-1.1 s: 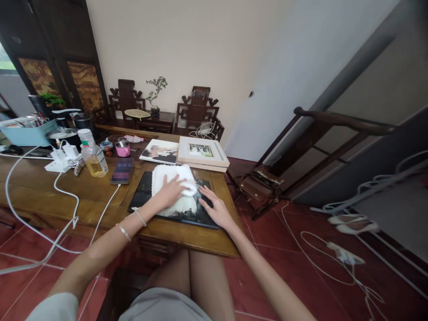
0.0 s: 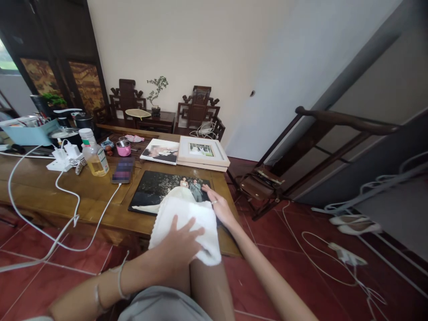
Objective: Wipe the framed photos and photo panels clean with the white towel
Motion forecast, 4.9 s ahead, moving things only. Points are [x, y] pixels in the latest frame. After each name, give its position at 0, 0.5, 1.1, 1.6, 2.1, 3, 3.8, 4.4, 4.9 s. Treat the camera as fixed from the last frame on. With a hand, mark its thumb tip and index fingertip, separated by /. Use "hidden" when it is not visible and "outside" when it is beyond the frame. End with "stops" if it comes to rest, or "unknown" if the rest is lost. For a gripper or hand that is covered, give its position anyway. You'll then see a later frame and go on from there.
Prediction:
white towel: [186, 229] [144, 192] [152, 178] [160, 206] [156, 172] [164, 176] [176, 178] [181, 178] [174, 171]
left hand: [195, 251]/[202, 251] [153, 206]/[161, 203] [158, 190]/[164, 190] [161, 225]/[170, 227] [166, 184]/[172, 181] [173, 188]/[181, 186] [183, 191]/[189, 190] [195, 189]/[198, 188] [187, 179]/[188, 178]
right hand: [208, 192]/[201, 187] [200, 199]/[197, 190] stops

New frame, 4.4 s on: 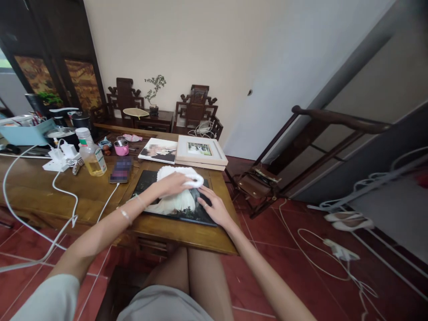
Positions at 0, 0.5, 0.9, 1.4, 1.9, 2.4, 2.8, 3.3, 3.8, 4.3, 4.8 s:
white towel: [179, 177] [172, 171] [145, 180] [146, 196] [145, 190] [150, 178] [153, 192] [155, 175] [169, 209] [158, 175] [171, 203]
left hand: [192, 188]/[195, 188] [184, 179]/[186, 178] [152, 194]/[156, 194] [150, 212]/[156, 213] [150, 206]/[155, 206] [158, 192]/[163, 191] [162, 207]/[168, 209] [164, 187]/[169, 186] [174, 229]/[183, 232] [168, 189]/[173, 189] [178, 222]/[188, 223]

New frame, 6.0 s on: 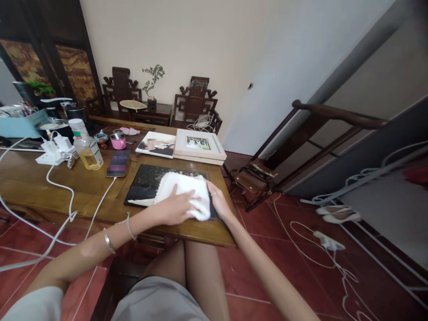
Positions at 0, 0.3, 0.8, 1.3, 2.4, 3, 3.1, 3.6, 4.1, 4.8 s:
white towel: [183, 194] [173, 213] [194, 173] [168, 177] [171, 209] [170, 183] [168, 198] [158, 168] [165, 206] [140, 199]
left hand: [190, 214]/[198, 216] [182, 234]/[188, 236] [206, 180]/[207, 182] [178, 190]/[183, 190] [176, 230]/[183, 230] [180, 199]/[186, 198] [177, 217]/[184, 216] [169, 182]/[174, 180] [165, 228]/[176, 233] [144, 218]/[151, 221]
right hand: [207, 183]/[200, 178] [200, 188]/[195, 182] [196, 193]/[193, 185] stops

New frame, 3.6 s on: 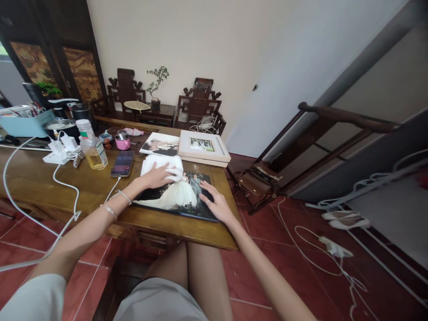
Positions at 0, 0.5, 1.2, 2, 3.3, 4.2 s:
white towel: [162, 169] [169, 207] [144, 199] [151, 185] [166, 174] [176, 176]
left hand: [173, 183]/[178, 181] [170, 228]/[180, 234] [149, 218]/[155, 221] [157, 201]/[162, 203] [177, 189]/[182, 188] [186, 192]/[193, 190]

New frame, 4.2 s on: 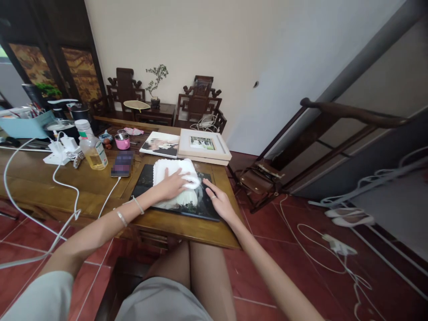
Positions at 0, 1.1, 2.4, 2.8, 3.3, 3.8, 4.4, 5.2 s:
white towel: [176, 175] [192, 172] [145, 185] [149, 181] [154, 196] [163, 167] [170, 200] [175, 204]
left hand: [187, 191]/[194, 189] [206, 179]/[206, 179] [149, 203]/[153, 204] [154, 197]/[157, 197] [163, 215]/[167, 214] [175, 182]/[178, 179] [181, 222]/[186, 221] [187, 226]/[191, 223]

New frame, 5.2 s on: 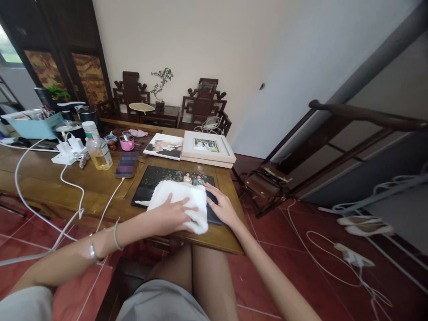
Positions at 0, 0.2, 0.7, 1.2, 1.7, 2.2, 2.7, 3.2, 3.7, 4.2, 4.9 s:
white towel: [178, 205] [179, 184] [186, 219] [203, 180] [157, 175] [155, 179] [146, 200] [153, 168] [152, 206] [162, 173] [172, 172]
left hand: [190, 228]/[194, 225] [193, 205]/[198, 202] [198, 243]/[202, 241] [218, 186]/[214, 190] [168, 190]/[171, 190] [162, 195]/[166, 193] [149, 221]/[154, 220] [161, 182]/[163, 182] [155, 228]/[164, 228] [175, 189]/[175, 188] [185, 186]/[185, 183]

